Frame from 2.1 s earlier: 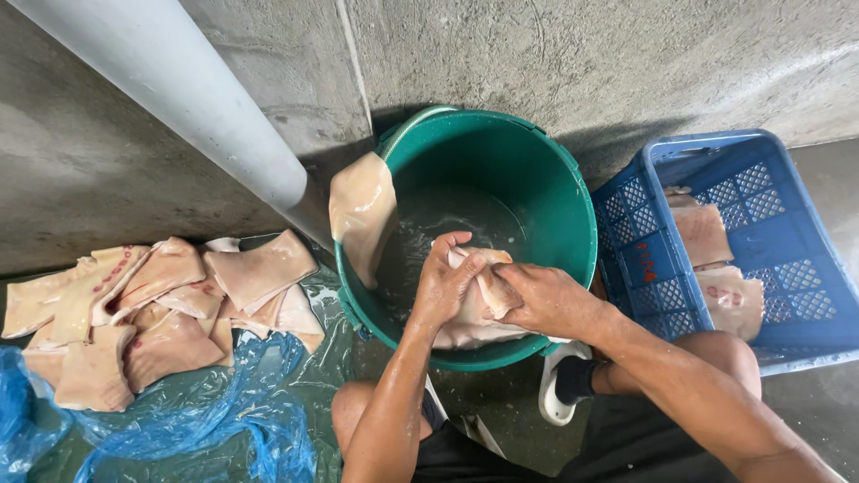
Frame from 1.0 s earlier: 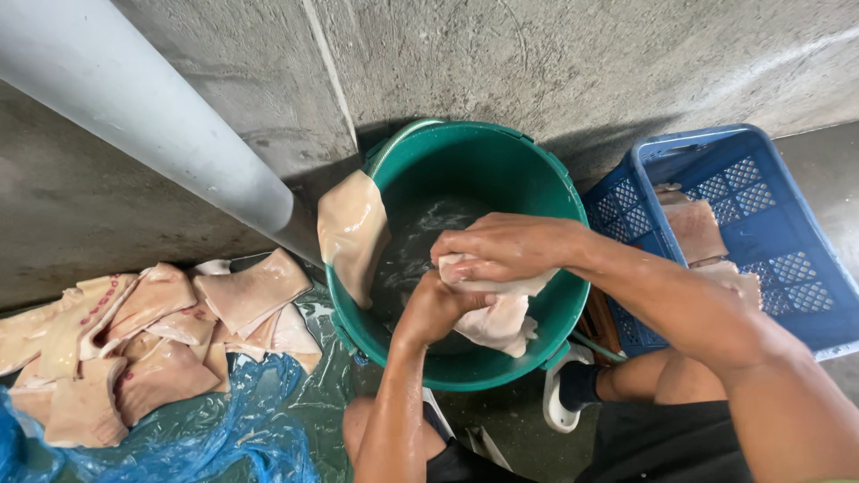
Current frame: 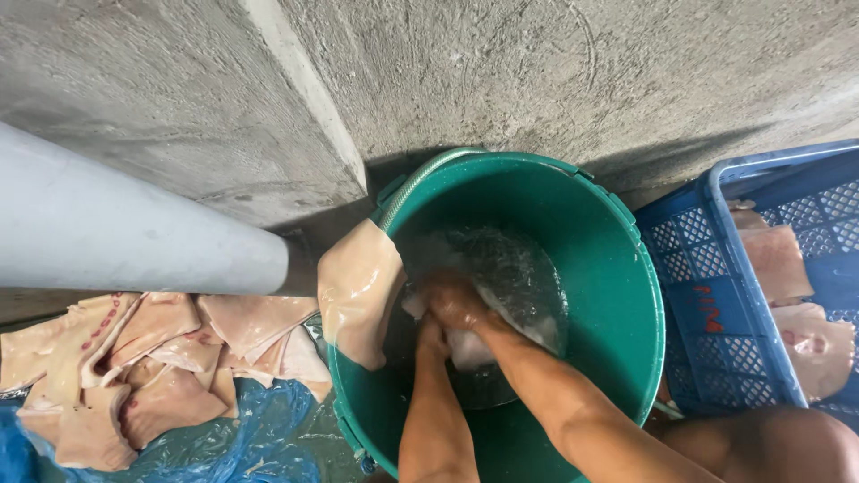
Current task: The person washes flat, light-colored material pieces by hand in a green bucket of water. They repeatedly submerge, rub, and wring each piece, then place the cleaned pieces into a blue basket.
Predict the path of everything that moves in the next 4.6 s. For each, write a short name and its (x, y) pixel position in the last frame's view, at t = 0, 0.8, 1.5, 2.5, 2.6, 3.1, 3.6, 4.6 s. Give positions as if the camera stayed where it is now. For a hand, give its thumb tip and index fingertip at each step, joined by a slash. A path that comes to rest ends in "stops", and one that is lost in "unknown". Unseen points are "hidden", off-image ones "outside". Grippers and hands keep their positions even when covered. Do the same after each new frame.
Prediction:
bunch of pale pork skins with red stamp: (481, 329) (478, 299) (456, 287) (482, 328) (484, 329) (476, 324) (491, 332) (492, 314)
left hand: (435, 292)/(446, 294) (459, 290)/(447, 293) (435, 290)/(435, 295) (439, 300)/(449, 307) (445, 300)/(454, 308) (444, 317)/(438, 331) (473, 325)/(465, 341) (476, 347)/(477, 326)
right hand: (424, 284)/(429, 267) (484, 279)/(487, 267) (477, 284)/(475, 273) (478, 295)/(486, 297) (486, 296)/(480, 315) (444, 326)/(447, 314) (481, 302)/(481, 310) (542, 366)/(539, 289)

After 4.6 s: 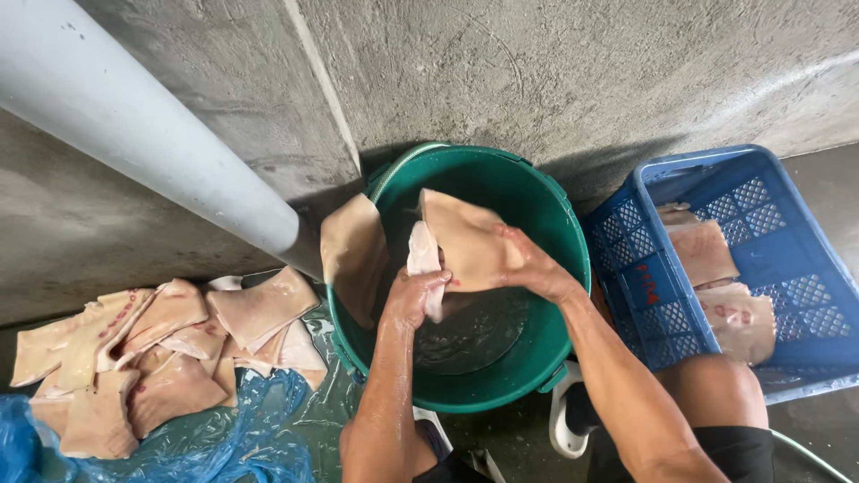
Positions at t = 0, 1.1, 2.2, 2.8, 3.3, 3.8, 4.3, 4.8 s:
bunch of pale pork skins with red stamp: (459, 248) (455, 290) (490, 294) (461, 297) (439, 300) (437, 297) (416, 284) (424, 254)
smooth tan pork skin piece: (353, 252) (353, 252) (353, 252) (353, 252) (346, 259) (339, 263) (452, 227) (484, 289)
left hand: (448, 274)/(450, 264) (447, 304)/(466, 273) (480, 318)/(471, 255) (457, 275)/(450, 257) (433, 268)/(432, 268) (430, 265)/(432, 265) (413, 259)/(409, 257) (440, 265)/(433, 247)
right hand: (495, 279)/(493, 229) (512, 325)/(492, 250) (526, 285)/(517, 273) (479, 277)/(490, 227) (358, 245)/(306, 208) (340, 234)/(335, 236) (485, 221)/(469, 187) (482, 247)/(481, 226)

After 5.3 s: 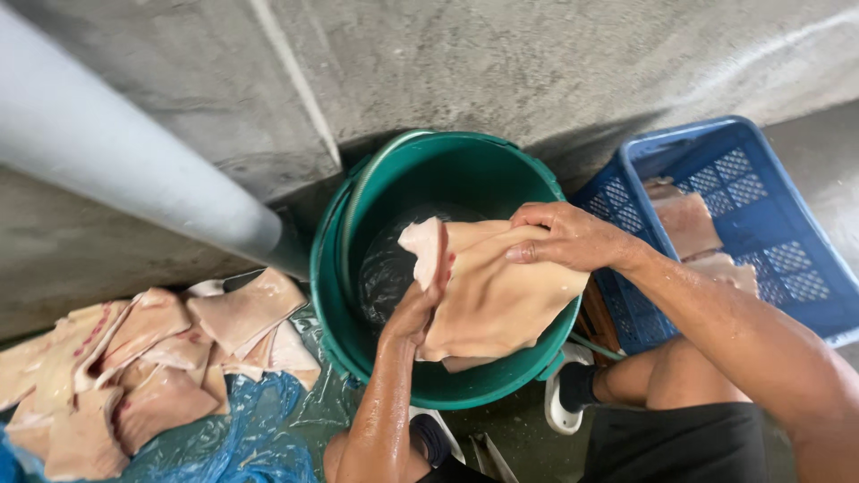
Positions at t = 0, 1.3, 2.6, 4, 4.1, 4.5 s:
bunch of pale pork skins with red stamp: (440, 255) (739, 168) (664, 170) stops
smooth tan pork skin piece: (503, 295) (751, 204) (683, 205) stops
left hand: (444, 283)/(448, 253) (724, 190)/(725, 175) (675, 186)/(689, 148) (420, 290)/(420, 253) (418, 288)/(418, 252) (417, 297)/(416, 255)
right hand: (512, 257)/(512, 243) (806, 203)/(818, 198) (684, 175)/(716, 144) (426, 308)/(435, 308) (417, 318)/(424, 315) (425, 312)/(426, 311)

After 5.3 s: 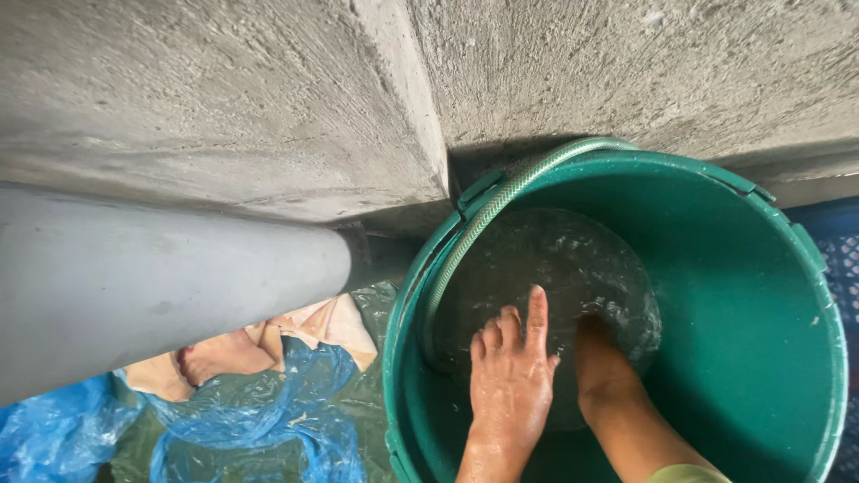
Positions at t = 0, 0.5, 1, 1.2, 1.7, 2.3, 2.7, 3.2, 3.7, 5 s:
pork skin piece with red numbers: hidden hidden (628, 273) (678, 302) (618, 336) (663, 348) (559, 324) (528, 303) (543, 334) (559, 386)
light green water hose: (497, 201) (497, 201) (451, 219) (455, 276) outside stops
left hand: (555, 365)/(536, 291) (551, 359)/(538, 292) (595, 391)/(556, 303) (659, 428)/(624, 323) (651, 403)/(635, 339) (675, 478)/(673, 426) (582, 343)/(574, 337) (521, 332)/(520, 320) (516, 344)/(532, 322) outside/(564, 424)
right hand: (570, 294)/(572, 289) (575, 287)/(577, 279) (677, 268)/(671, 247) (772, 367)/(766, 336) (770, 290)/(842, 258) (753, 341)/(710, 307) (596, 301)/(600, 278) (571, 284)/(563, 262) (561, 321)/(539, 310) outside

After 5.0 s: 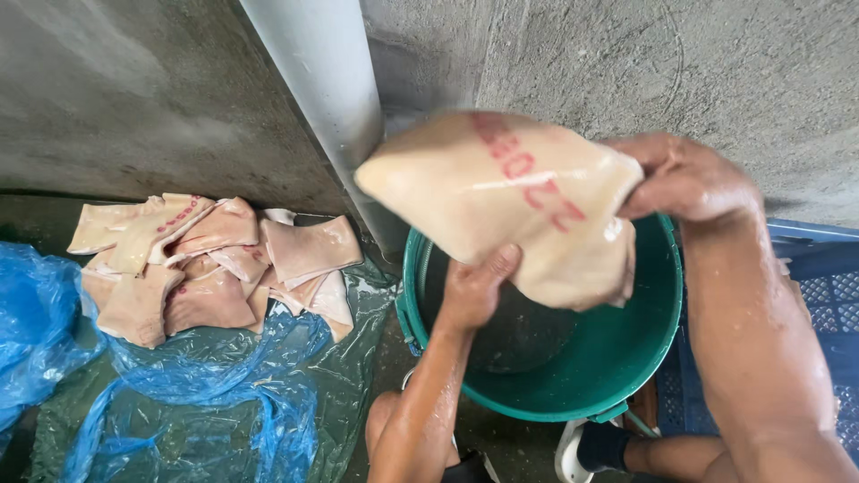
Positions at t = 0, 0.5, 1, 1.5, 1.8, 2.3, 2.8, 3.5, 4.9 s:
pork skin piece with red numbers: (510, 204) (437, 221) stops
square stamped pork skin pieces: hidden hidden hidden hidden hidden hidden hidden (541, 238) (491, 325)
left hand: (511, 250)/(510, 225) (418, 241)/(414, 231) (499, 246)/(480, 200) (510, 273)/(511, 221) (497, 267)/(492, 219) (499, 270)/(497, 228) (498, 267)/(496, 225) (523, 248)/(506, 252) (493, 282)/(474, 276)
right hand: (632, 211)/(594, 187) (457, 189)/(452, 184) (498, 206)/(508, 191) (515, 277)/(536, 270) (503, 284)/(513, 286) (518, 270)/(534, 262) (500, 296)/(505, 297) (580, 229)/(558, 231) (523, 285)/(511, 294)

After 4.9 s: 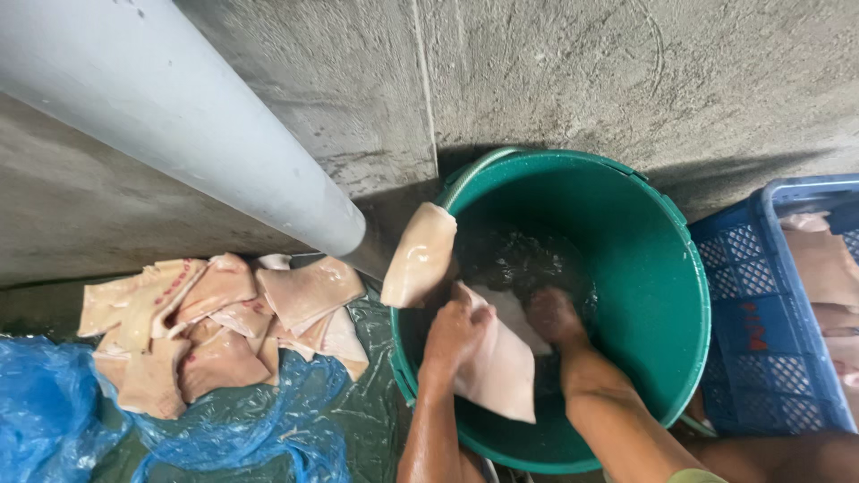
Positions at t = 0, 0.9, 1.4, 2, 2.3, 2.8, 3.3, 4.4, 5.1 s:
pork skin piece with red numbers: (420, 255) (420, 255) (420, 255) (420, 255) (420, 255) (420, 255) (420, 255) (401, 281) (612, 407)
square stamped pork skin pieces: (497, 356) (516, 321) (508, 309) (521, 306) (535, 242) (533, 327) (527, 330) (508, 300) (486, 284)
left hand: (491, 309)/(472, 302) (510, 320)/(504, 316) (497, 302)/(492, 305) (498, 264)/(486, 268) (542, 295)/(504, 239) (529, 314)/(485, 253) (523, 319)/(519, 294) (510, 308)/(505, 294) (471, 303)/(487, 286)
right hand: (533, 287)/(523, 298) (546, 338)/(553, 326) (541, 274)/(538, 286) (520, 258)/(523, 243) (569, 218)/(559, 211) (570, 312)/(570, 285) (527, 282)/(526, 257) (406, 274)/(402, 267) (646, 378)/(621, 355)

